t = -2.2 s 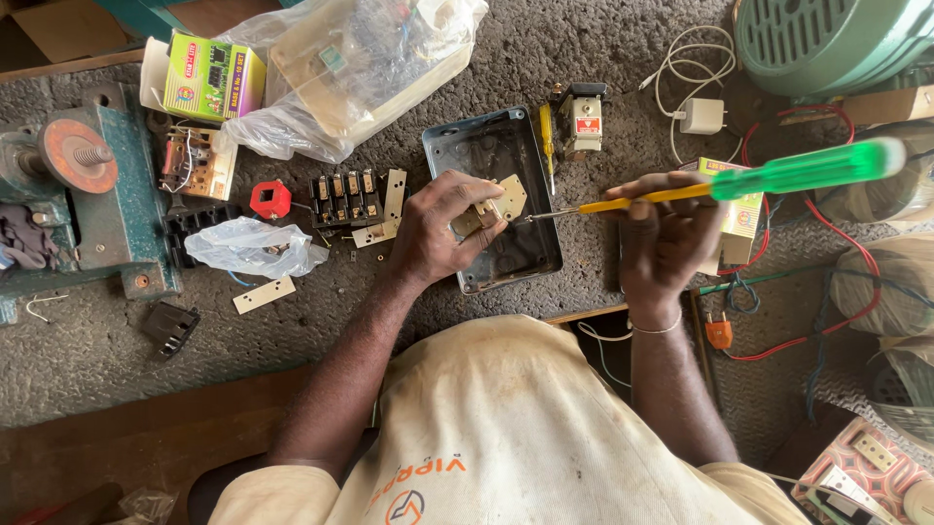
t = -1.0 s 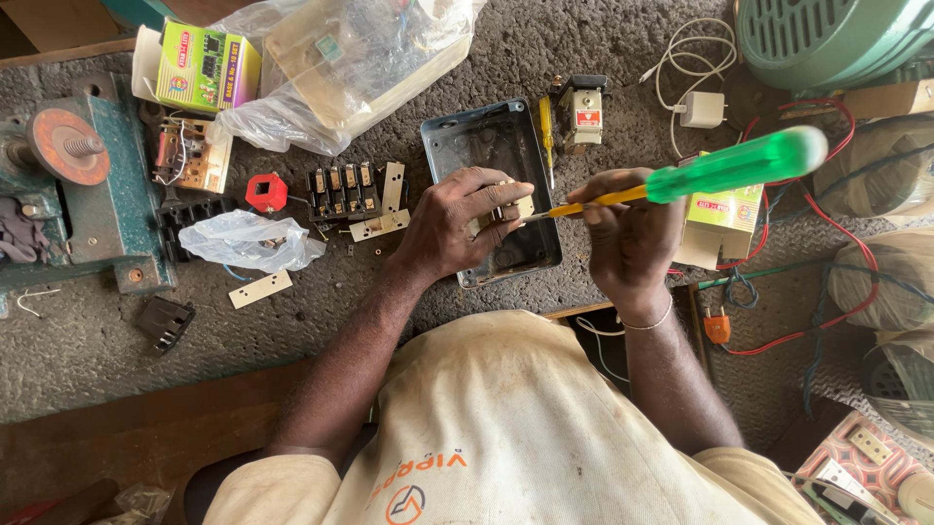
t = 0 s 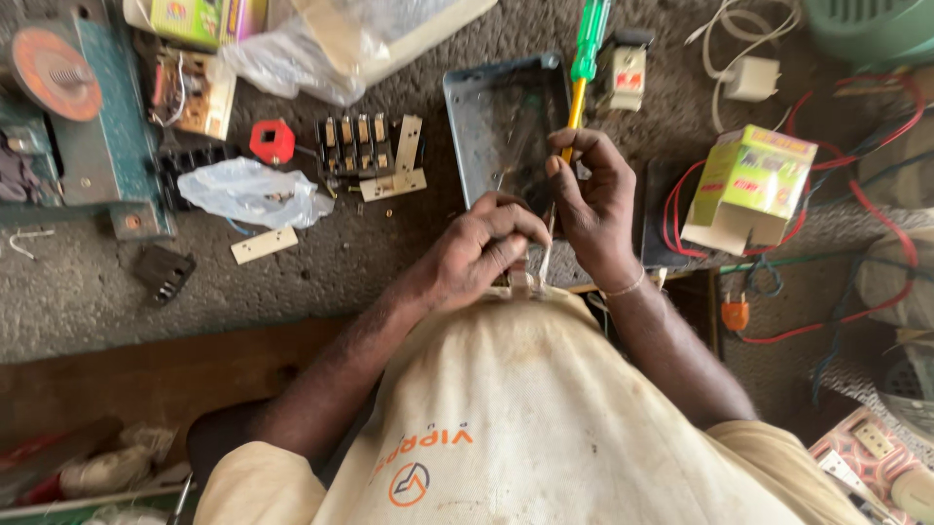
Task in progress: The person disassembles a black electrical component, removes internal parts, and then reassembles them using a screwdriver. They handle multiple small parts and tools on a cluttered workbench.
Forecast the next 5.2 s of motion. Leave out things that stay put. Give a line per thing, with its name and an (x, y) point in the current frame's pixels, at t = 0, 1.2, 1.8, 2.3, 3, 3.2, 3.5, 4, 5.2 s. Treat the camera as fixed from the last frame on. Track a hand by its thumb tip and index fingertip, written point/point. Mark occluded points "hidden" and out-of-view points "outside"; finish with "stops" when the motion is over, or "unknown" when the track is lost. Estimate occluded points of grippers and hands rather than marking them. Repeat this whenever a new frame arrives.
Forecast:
green and yellow screwdriver: (576, 109) (597, 172) (576, 152) (581, 145) (694, 56) (639, 151) stops
brass base bracket with core: (520, 274) (525, 293) (520, 281) (522, 286) (417, 242) (401, 245) (433, 258) (503, 183) (484, 187)
dark rectangular tray: (511, 143) (511, 143) (511, 143) (511, 143) (511, 143) (511, 143) (558, 137) outside (703, 14)
left hand: (520, 244)/(540, 240) (540, 355)/(542, 331) (534, 329)/(540, 302) (539, 328)/(538, 310) (425, 273)/(417, 251) (408, 275)/(396, 256) (441, 289)/(432, 271) (515, 204)/(506, 194) (347, 161)/(311, 111)
right hand: (551, 160)/(555, 139) (563, 233)/(558, 234) (548, 197)/(543, 194) (562, 190)/(556, 182) (663, 94)/(677, 87) (587, 153)/(602, 140) (615, 138)/(623, 114) outside (501, 145)/(501, 119)

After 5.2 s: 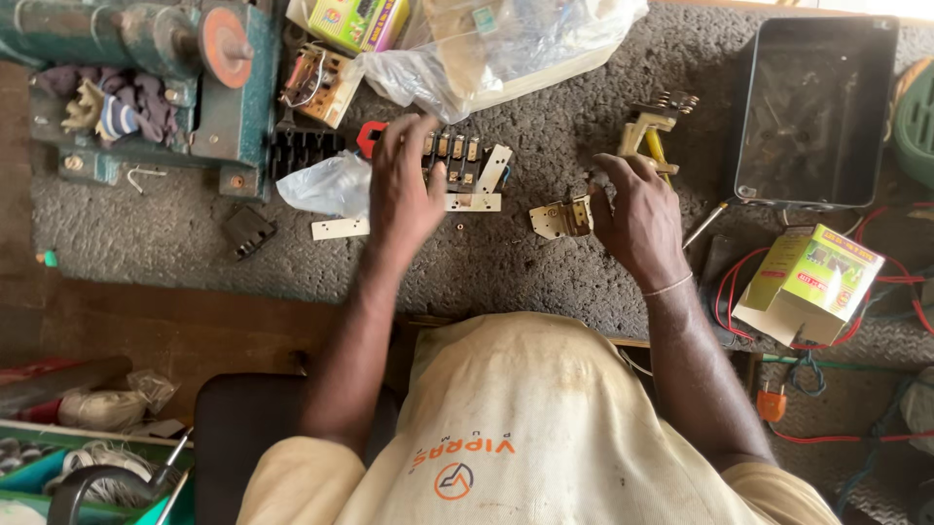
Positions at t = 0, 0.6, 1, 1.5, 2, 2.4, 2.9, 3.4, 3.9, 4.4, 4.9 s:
brass base bracket with core: (563, 219) (565, 216) (568, 260) (558, 265) stops
black four-pole contact block: (454, 157) (454, 178) (549, 154) (572, 168) stops
white perforated insulating strip: (473, 203) (473, 203) (473, 203) (473, 203) (491, 200) (550, 210) (541, 214) (552, 215) (470, 166) (437, 182) (368, 162)
white perforated insulating strip: (495, 168) (495, 168) (495, 168) (495, 168) (495, 168) (500, 182) (540, 215) (554, 214) (471, 166) (435, 182) (371, 160)
left hand: (443, 169)/(427, 119) (452, 200)/(443, 158) (552, 169)/(539, 139) (472, 192)/(466, 177) (476, 205)/(466, 188) (482, 189)/(478, 186) (511, 228)/(518, 209) (517, 220)/(530, 202) (439, 182)/(442, 163) (408, 196)/(407, 181) (342, 185)/(336, 168)
right hand: (590, 185)/(595, 163) (554, 235)/(571, 188) (562, 272)/(573, 238) (573, 233)/(577, 218) (503, 203)/(498, 193) (565, 214)/(568, 204) (549, 218)/(566, 193) (567, 223)/(570, 195) (633, 181)/(637, 164) (706, 224)/(700, 213) (496, 180)/(485, 176)

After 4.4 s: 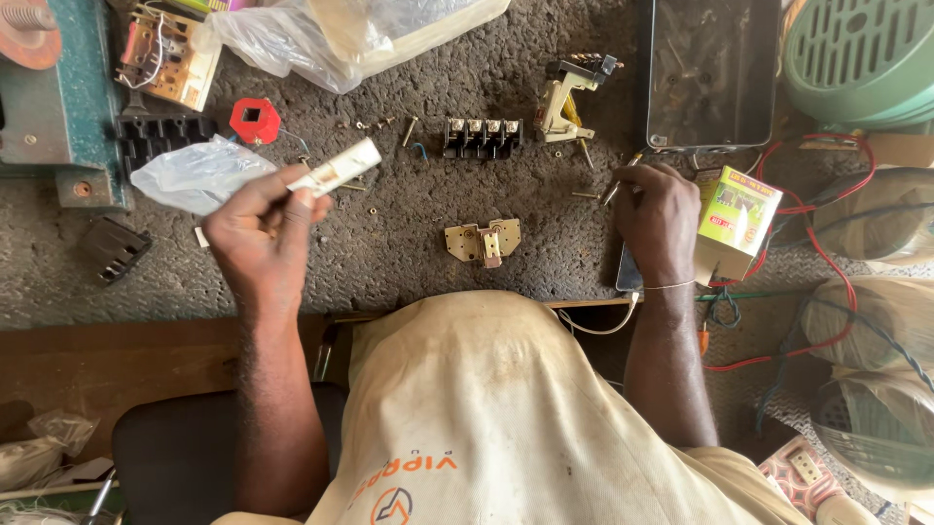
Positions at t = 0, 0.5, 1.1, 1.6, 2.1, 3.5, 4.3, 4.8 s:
white perforated insulating strip: (336, 169) (216, 167) (157, 215) (146, 224) (173, 211) (324, 205) (501, 194) (508, 201)
white perforated insulating strip: (336, 169) (253, 150) (222, 184) (228, 179) (246, 170) (354, 193) (489, 200) (492, 208)
left hand: (304, 189)/(300, 172) (213, 188)/(201, 167) (182, 229)/(171, 209) (182, 229)/(170, 209) (199, 217)/(190, 198) (311, 215)/(308, 196) (470, 203)/(475, 194) (473, 210)/(477, 199)
right hand: (625, 182)/(618, 171) (404, 159)/(391, 157) (336, 157)/(332, 164) (319, 201)/(318, 199) (339, 170)/(302, 172) (521, 201)/(522, 193) (532, 246)/(531, 239) (517, 242)/(515, 230)

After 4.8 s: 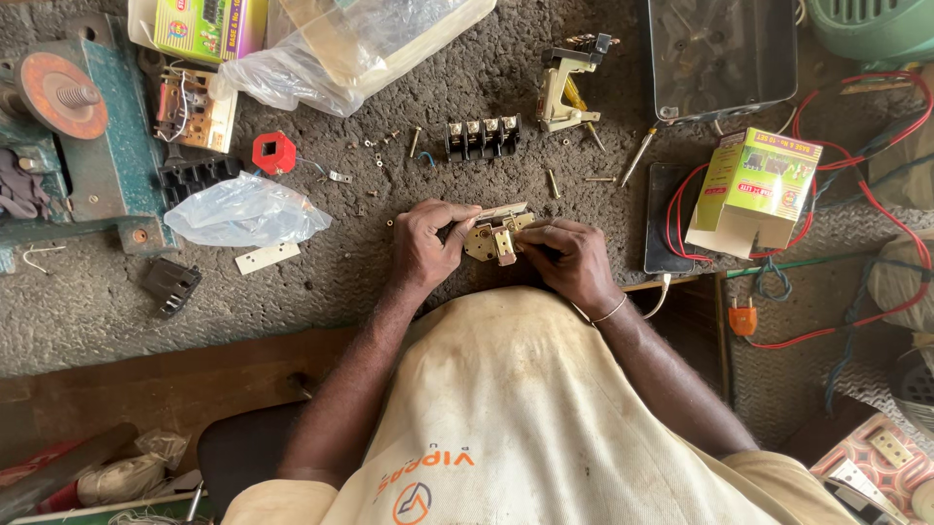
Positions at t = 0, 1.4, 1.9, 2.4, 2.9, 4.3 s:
white perforated insulating strip: (496, 213) hidden hidden hidden (492, 223) (478, 235)
left hand: (473, 220)/(475, 209) (573, 184)/(582, 179) (571, 172)/(567, 167) (572, 155)/(569, 154) (534, 158)/(530, 167) (479, 269)/(474, 264)
right hand: (520, 247)/(517, 235) (521, 234)/(529, 215) (518, 245)/(530, 223) (522, 235)/(521, 221) (519, 230)/(516, 218) (519, 232)/(502, 220)

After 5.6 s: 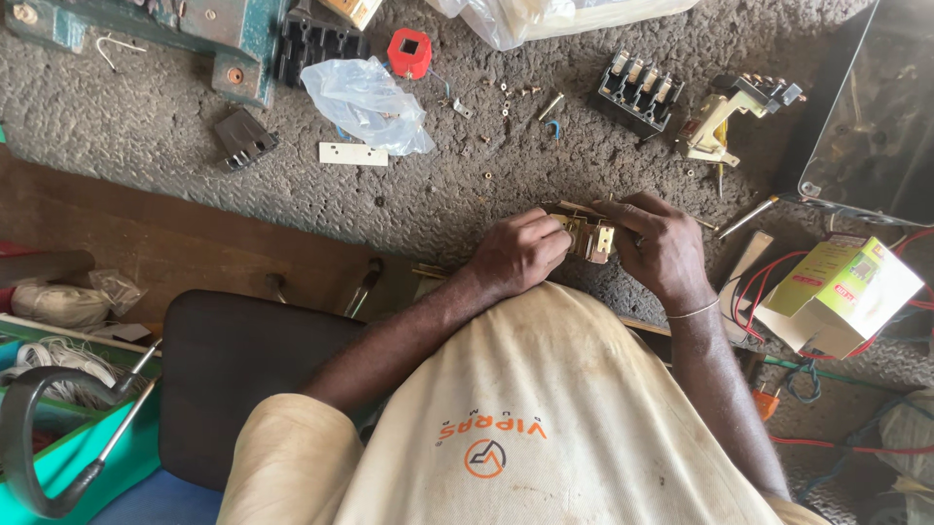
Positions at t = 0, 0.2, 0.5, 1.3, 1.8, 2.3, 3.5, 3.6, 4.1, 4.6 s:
brass base bracket with core: (590, 239) (588, 241) (589, 241) (586, 235) (630, 164) (603, 162) (606, 169) (602, 173) (596, 184) (595, 185)
black four-pole contact block: (638, 92) (638, 92) (638, 92) (638, 92) (638, 92) (638, 92) (638, 92) (641, 94) (630, 121) (626, 120)
white perforated insulating strip: (581, 209) (579, 209) (581, 209) (590, 213) (599, 175) (608, 136) (614, 145) (611, 149) (601, 160) (600, 161)
long brass screw: hidden hidden hidden (577, 192) hidden hidden (606, 125) (604, 127) (596, 134) (588, 141)
left hand: (563, 247)/(554, 248) (567, 248)/(560, 241) (566, 247)/(560, 238) (554, 213)/(569, 203) (614, 134)/(613, 131) (591, 134)/(593, 126) (578, 142)/(588, 92) (584, 144)/(587, 99) (561, 168)/(575, 124) (566, 161)/(576, 112)
right hand: (617, 227)/(595, 205) (613, 227)/(594, 204) (613, 224)/(596, 207) (608, 222)/(614, 212) (670, 148)/(669, 147) (636, 148)/(641, 144) (639, 159)/(693, 106) (640, 161)/(691, 104) (624, 167)/(683, 101) (622, 175)/(698, 109)

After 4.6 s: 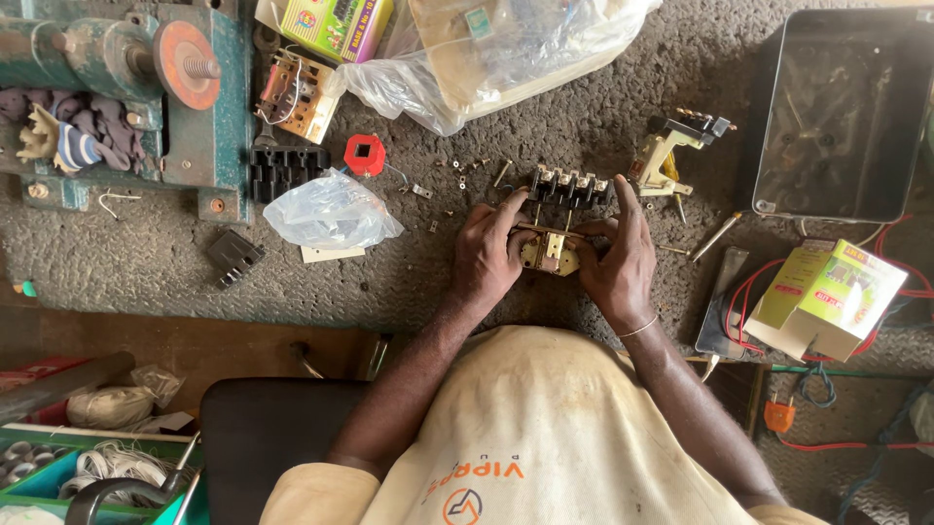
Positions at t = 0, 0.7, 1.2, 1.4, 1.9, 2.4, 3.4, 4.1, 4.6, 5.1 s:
brass base bracket with core: (552, 254) (551, 255) (553, 251) (554, 251) (557, 237) (559, 243) (560, 294) (562, 298) (560, 300) (562, 292)
black four-pole contact block: (569, 188) (569, 188) (569, 188) (569, 188) (569, 193) (566, 205) (570, 258) (573, 261) (569, 264) (562, 265)
left hand: (523, 231)/(521, 191) (526, 230)/(518, 188) (528, 230)/(515, 180) (527, 230)/(517, 180) (535, 219)/(523, 175) (547, 228)/(540, 180) (550, 276)/(552, 240) (551, 278)/(551, 237) (545, 277)/(543, 242) (549, 278)/(536, 243)
right hand: (577, 238)/(628, 178) (578, 239)/(630, 178) (574, 239)/(632, 180) (576, 239)/(631, 179) (581, 223)/(619, 169) (581, 236)/(611, 172) (583, 280)/(601, 236) (584, 282)/(607, 240) (604, 285)/(618, 239) (482, 240)/(473, 235)

